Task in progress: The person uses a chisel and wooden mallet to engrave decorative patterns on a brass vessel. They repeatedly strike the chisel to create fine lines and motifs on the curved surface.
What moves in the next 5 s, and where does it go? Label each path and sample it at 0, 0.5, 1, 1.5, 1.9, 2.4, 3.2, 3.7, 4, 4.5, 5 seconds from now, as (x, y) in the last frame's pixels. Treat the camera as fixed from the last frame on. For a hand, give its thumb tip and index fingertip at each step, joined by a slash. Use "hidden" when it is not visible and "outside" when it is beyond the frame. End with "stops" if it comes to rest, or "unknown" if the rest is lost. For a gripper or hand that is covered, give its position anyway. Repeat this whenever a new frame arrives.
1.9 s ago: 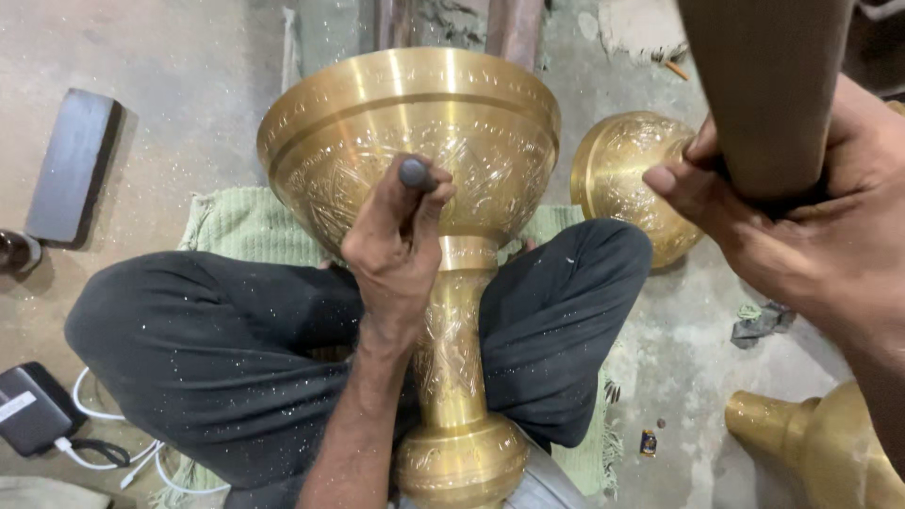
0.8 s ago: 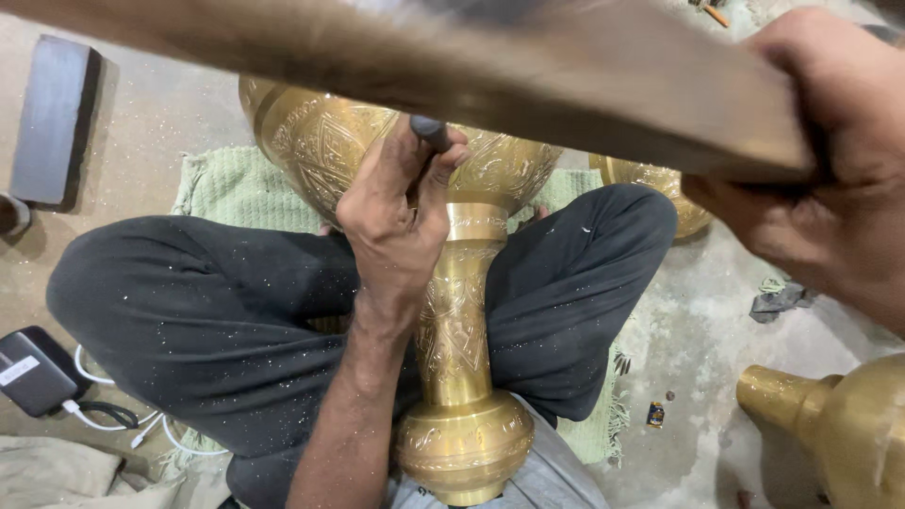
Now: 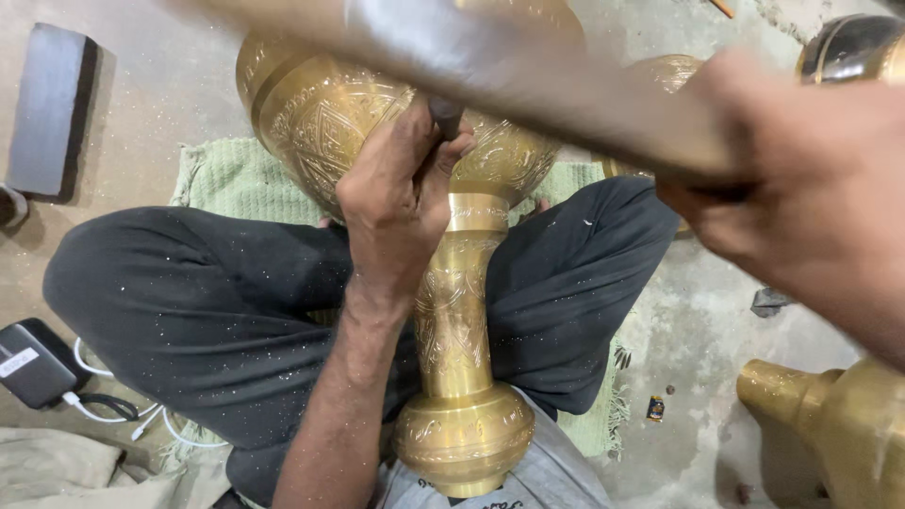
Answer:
flat wooden mallet stick: (481, 64) (669, 71) (742, 77) (795, 95) (650, 109) (635, 103) (610, 27) outside outside (625, 13) outside
steel chisel: (447, 119) (457, 110) (472, 109) (479, 115) (260, 77) (315, 325) (292, 360) (319, 170) (403, 93) (420, 94) (422, 96)
engraved brass vessel: (452, 191) (452, 191) (452, 191) (452, 191) (452, 191) (444, 193) (458, 197) (478, 158) stops
left hand: (466, 141)/(446, 105) (467, 137)/(458, 81) (471, 137)/(469, 86) (472, 149)/(479, 95) (317, 109)/(277, 58) (338, 329)/(312, 306) (301, 355)/(271, 328) (343, 188)/(323, 143) (429, 106)/(409, 57) (441, 118)/(427, 57) (438, 117)/(426, 60)
right hand: (679, 171)/(687, 126) (642, 151)/(671, 127) (652, 177)/(683, 163) (667, 172)/(691, 156) (611, 254)/(633, 248) (567, 145)/(573, 124) (560, 49)/(540, 71) (620, 84)/(600, 74) (701, 104)/(717, 52) (722, 99)/(746, 25) (704, 74)/(705, 5)

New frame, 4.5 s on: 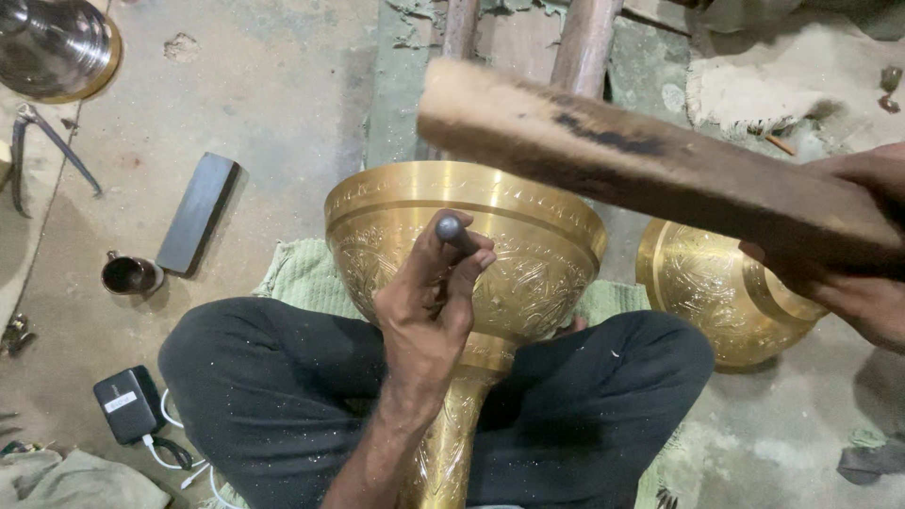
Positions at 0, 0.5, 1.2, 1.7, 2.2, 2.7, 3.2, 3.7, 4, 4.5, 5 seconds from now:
flat wooden mallet stick: (658, 173) (552, 160) (529, 210) (520, 178) (501, 167) (490, 174) (462, 208) (426, 213) (410, 186) (407, 211) (481, 177)
steel chisel: (460, 239) (461, 242) (461, 257) (461, 238) (461, 237) (467, 241) (467, 254) (468, 262) (467, 260) (472, 290) (470, 262)
left hand: (476, 257)/(467, 214) (473, 256)/(465, 218) (479, 257)/(473, 227) (482, 259)/(475, 228) (482, 255)/(477, 230) (483, 258)/(473, 233) (479, 261)/(476, 256) (488, 271)/(479, 253) (487, 273)/(475, 252) (484, 281)/(478, 268) (491, 271)/(475, 239)
right hand: (754, 257)/(775, 193) (722, 242)/(720, 187) (703, 229)/(694, 192) (679, 215)/(689, 188) (686, 216)/(682, 182) (683, 226)/(696, 212) (665, 249)/(687, 228) (648, 248)/(669, 229) (641, 254)/(659, 216) (654, 274)/(669, 231) (674, 308)/(679, 221)

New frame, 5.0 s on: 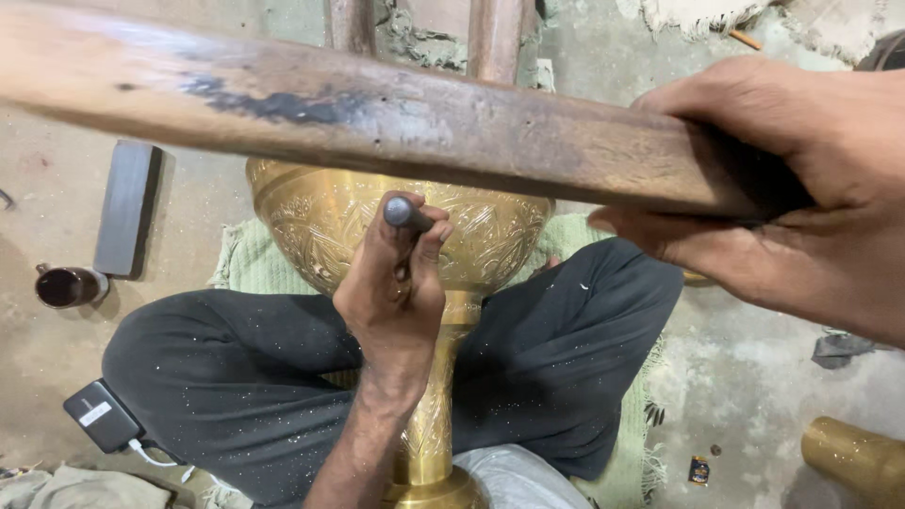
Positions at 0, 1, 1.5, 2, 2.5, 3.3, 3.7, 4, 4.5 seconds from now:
flat wooden mallet stick: (396, 120) (368, 145) (392, 190) (428, 205) (418, 214) (369, 217) (361, 197) (430, 216) (444, 222)
steel chisel: (412, 218) (412, 224) (409, 242) (409, 246) (409, 254) (406, 264) (403, 277) (411, 256) (412, 258)
left hand: (437, 224)/(410, 192) (437, 226)/(423, 213) (431, 231)/(413, 215) (430, 231)/(413, 218) (422, 239)/(412, 229) (431, 248)/(418, 239) (427, 249)/(418, 246) (424, 246)/(420, 240) (432, 243)/(422, 234)
right hand: (623, 235)/(618, 138) (639, 217)/(639, 153) (629, 210)/(630, 170) (616, 222)/(621, 178) (605, 227)/(614, 186) (648, 205)/(643, 191) (618, 204)/(621, 192) (636, 210)/(647, 205) (650, 215)/(644, 202)

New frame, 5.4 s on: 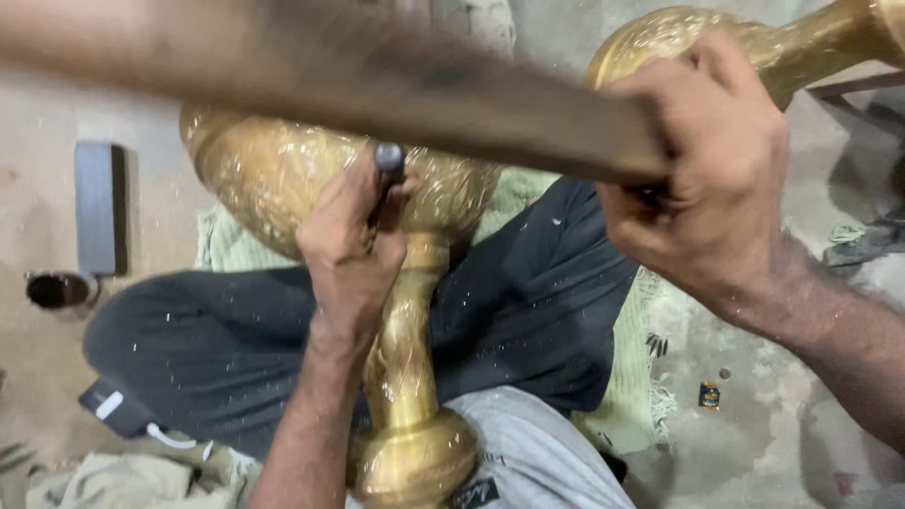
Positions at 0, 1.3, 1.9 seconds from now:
flat wooden mallet stick: (346, 78) (650, 107) (477, 155)
steel chisel: (389, 167) (405, 172) (408, 178)
left hand: (400, 184)/(392, 184) (413, 187)/(389, 144) (415, 182)/(410, 160)
right hand: (601, 160)/(595, 126) (632, 192)/(670, 144) (614, 223)/(633, 193)

